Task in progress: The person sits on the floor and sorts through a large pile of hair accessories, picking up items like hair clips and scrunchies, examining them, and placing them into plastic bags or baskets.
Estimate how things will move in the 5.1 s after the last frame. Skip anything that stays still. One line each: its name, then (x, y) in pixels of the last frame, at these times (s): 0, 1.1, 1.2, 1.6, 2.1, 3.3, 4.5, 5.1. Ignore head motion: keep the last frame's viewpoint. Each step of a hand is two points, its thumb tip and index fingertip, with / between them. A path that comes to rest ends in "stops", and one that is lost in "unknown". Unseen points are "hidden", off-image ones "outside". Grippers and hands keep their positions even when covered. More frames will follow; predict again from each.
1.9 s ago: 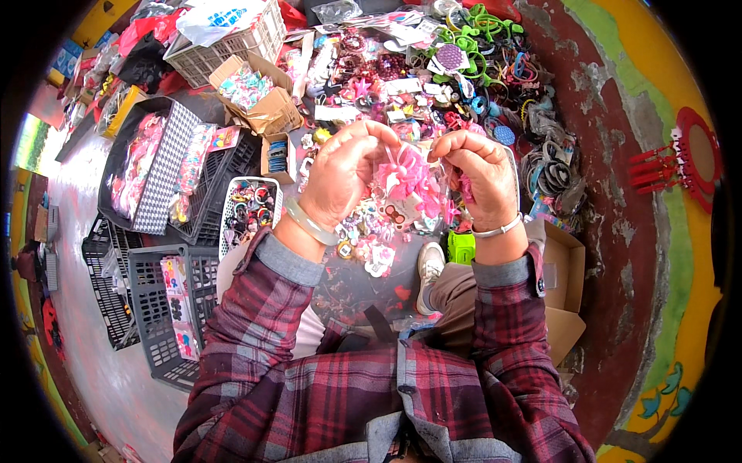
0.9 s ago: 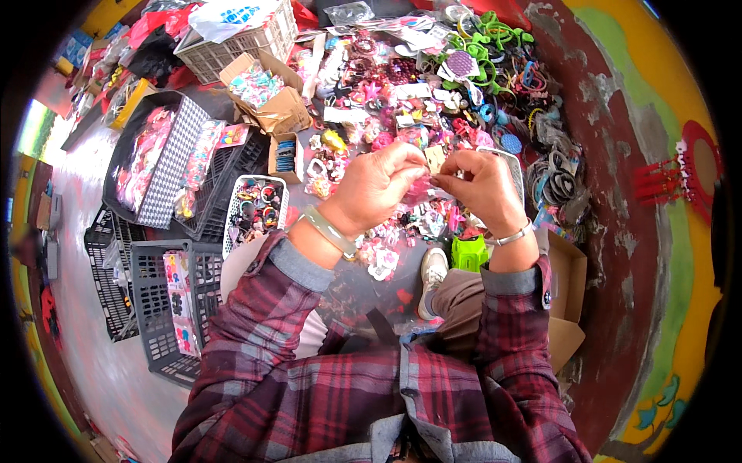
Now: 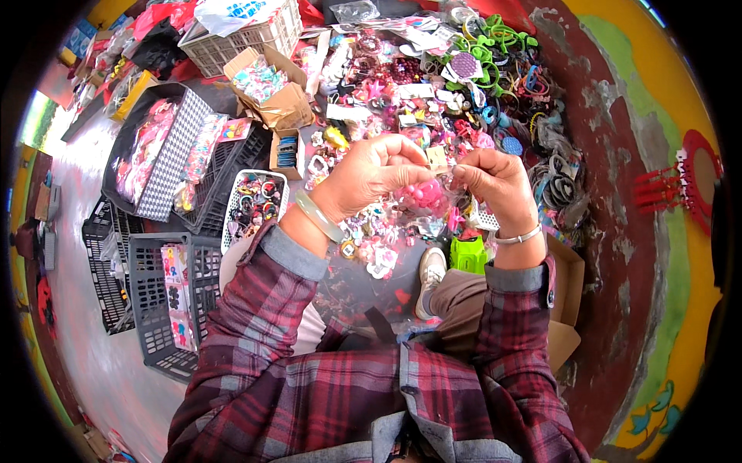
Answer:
clear plastic bag of pink hair accessories: (424, 194) (422, 190) (422, 189) (416, 192) (421, 199) (418, 199) (417, 205) (416, 178)
left hand: (423, 169)/(427, 169) (416, 164)/(430, 148) (414, 159)/(429, 148) (414, 163)/(418, 168) (421, 172)/(428, 168) (419, 170)/(431, 167) (425, 182)/(432, 184) (415, 149)/(418, 162)
right hand: (455, 169)/(456, 177) (461, 165)/(453, 151) (464, 163)/(457, 148) (428, 164)/(429, 155) (435, 161)/(436, 158) (434, 168)/(433, 162) (459, 155)/(455, 151) (442, 160)/(449, 148)

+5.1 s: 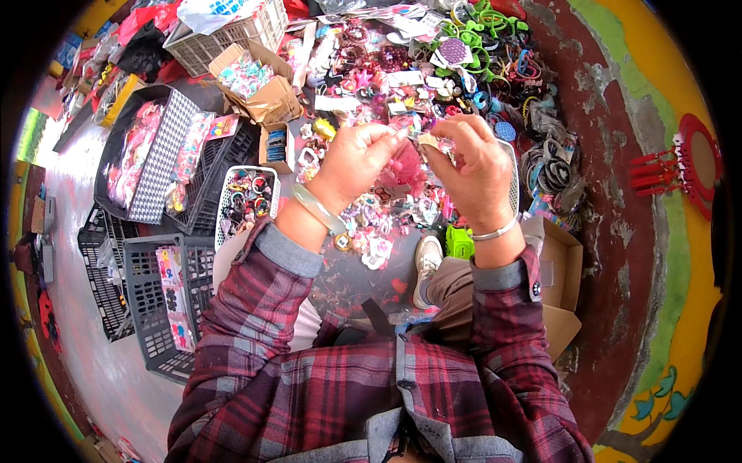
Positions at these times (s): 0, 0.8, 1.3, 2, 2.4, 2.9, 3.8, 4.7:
left hand: (403, 135)/(407, 148) (413, 157)/(404, 165) (400, 142)/(392, 153) (401, 153)/(393, 159) (393, 138)/(389, 153) (400, 141)/(389, 156) (400, 157)/(396, 164) (399, 152)/(393, 163)
right hand: (431, 146)/(437, 133) (438, 148)/(441, 142) (437, 145)/(443, 135) (453, 146)/(459, 146) (448, 150)/(451, 134) (445, 141)/(450, 139) (459, 151)/(456, 148) (455, 147)/(452, 142)

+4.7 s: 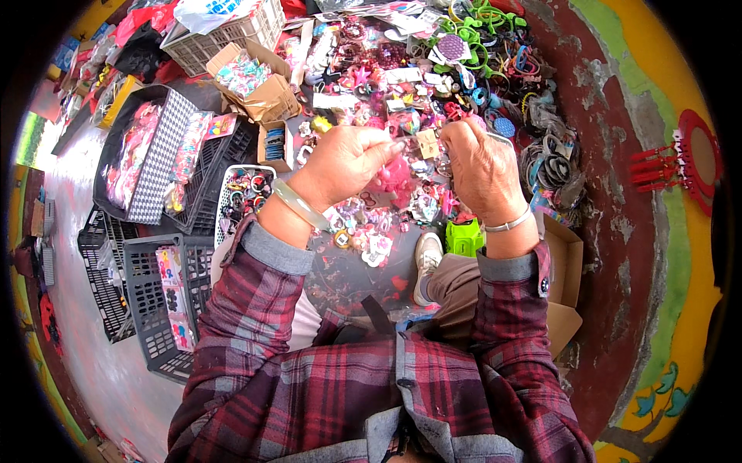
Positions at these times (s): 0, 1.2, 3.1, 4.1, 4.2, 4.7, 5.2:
clear plastic bag of pink hair accessories: (394, 172) (405, 163) (401, 170) (413, 129) (413, 125) (409, 112) (442, 103)
left hand: (397, 148)/(391, 160) (395, 130)/(402, 131) (394, 131)/(400, 135) (400, 150)/(408, 139) (400, 151)/(410, 137) (389, 140)/(401, 120) (379, 120)/(394, 112)
right hand: (454, 143)/(451, 137) (435, 140)/(431, 134) (441, 151)/(446, 155) (443, 133)/(439, 136) (443, 135)/(439, 136) (437, 145)/(435, 141) (446, 137)/(450, 134)

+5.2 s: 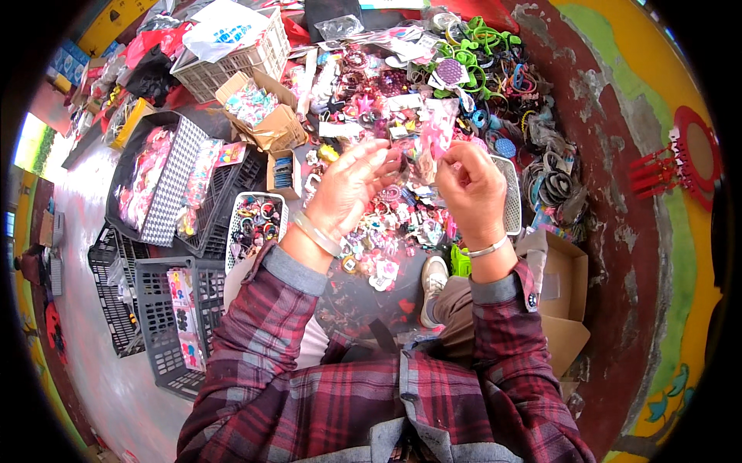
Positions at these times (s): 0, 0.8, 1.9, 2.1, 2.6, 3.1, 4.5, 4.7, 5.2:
clear plastic bag of pink hair accessories: (435, 133) (387, 138) (398, 144) (401, 143) (402, 148) (400, 151) (418, 167) (426, 169) (415, 160)
left hand: (377, 152)/(392, 143) (366, 136)/(388, 126) (381, 157)/(383, 149) (381, 156)/(385, 146) (379, 152)/(385, 141) (391, 166)/(394, 147) (402, 190)/(401, 178) (411, 192)/(408, 174) (407, 172)/(391, 143)
right hand: (439, 165)/(443, 162) (443, 154)/(447, 144) (424, 169)/(424, 167) (434, 160)/(430, 161) (436, 162)/(429, 157) (427, 164)/(419, 157) (429, 176)/(424, 163) (431, 175)/(425, 162) (423, 172)/(418, 173)

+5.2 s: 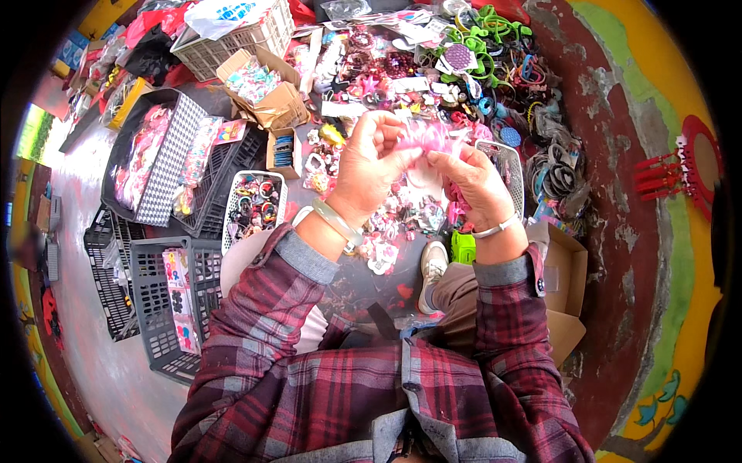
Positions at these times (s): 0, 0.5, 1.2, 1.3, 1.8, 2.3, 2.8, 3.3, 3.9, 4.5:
clear plastic bag of pink hair accessories: (425, 141) (433, 142) (434, 146) (435, 147) (426, 150) (411, 120) (411, 122) (410, 125) (419, 122) (416, 128)
left hand: (417, 153)/(402, 123) (414, 160)/(419, 134) (409, 160)/(405, 143) (406, 157)/(402, 139) (391, 119)/(412, 136) (389, 130)/(394, 120) (389, 128)/(400, 129) (398, 144)/(403, 142) (410, 142)/(412, 135) (403, 146)/(409, 142)
right hand: (433, 154)/(428, 155) (442, 160)/(434, 153) (441, 162)/(432, 145) (442, 162)/(433, 144) (452, 153)/(449, 135) (442, 143)/(435, 142) (439, 147)/(435, 152) (433, 149)/(432, 155) (436, 149)/(436, 146) (426, 154)/(426, 147)

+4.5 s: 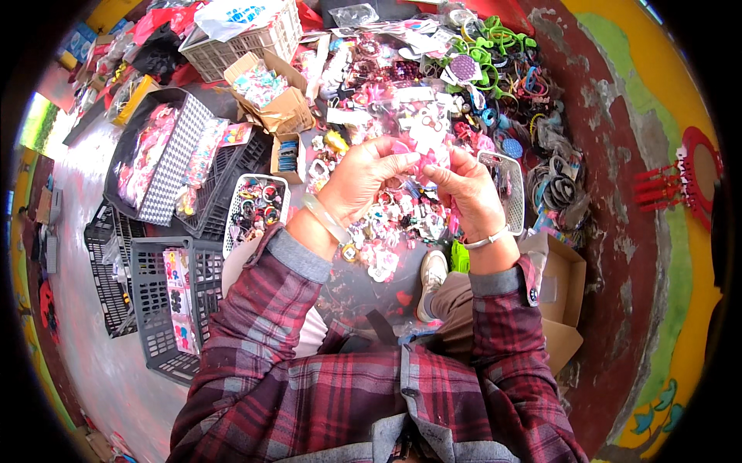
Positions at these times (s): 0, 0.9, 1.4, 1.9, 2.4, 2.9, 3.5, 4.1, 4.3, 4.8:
clear plastic bag of pink hair accessories: (421, 139) (409, 215) (208, 203) (159, 119) hidden hidden hidden hidden hidden hidden
small pink hair clip: (454, 210) hidden hidden hidden (416, 176) (422, 175) (410, 171) (409, 177) (458, 169) (461, 209)
left hand: (408, 156)/(414, 152) (392, 206)/(398, 203) (196, 206)/(201, 204) (157, 133)/(166, 129) (242, 128)/(254, 127) (414, 173)/(418, 165) (408, 178)/(408, 160) (390, 173)/(394, 167) (364, 231)/(379, 235) (349, 456)/(381, 449)
right hand: (431, 164)/(431, 157) (454, 145)/(442, 147) (420, 155)/(413, 165) (406, 167)/(402, 178) (443, 139)/(408, 139) (474, 149)/(436, 139) (425, 174)/(425, 168) (429, 167)/(426, 166) (472, 154)/(459, 156) (459, 183)/(456, 194)

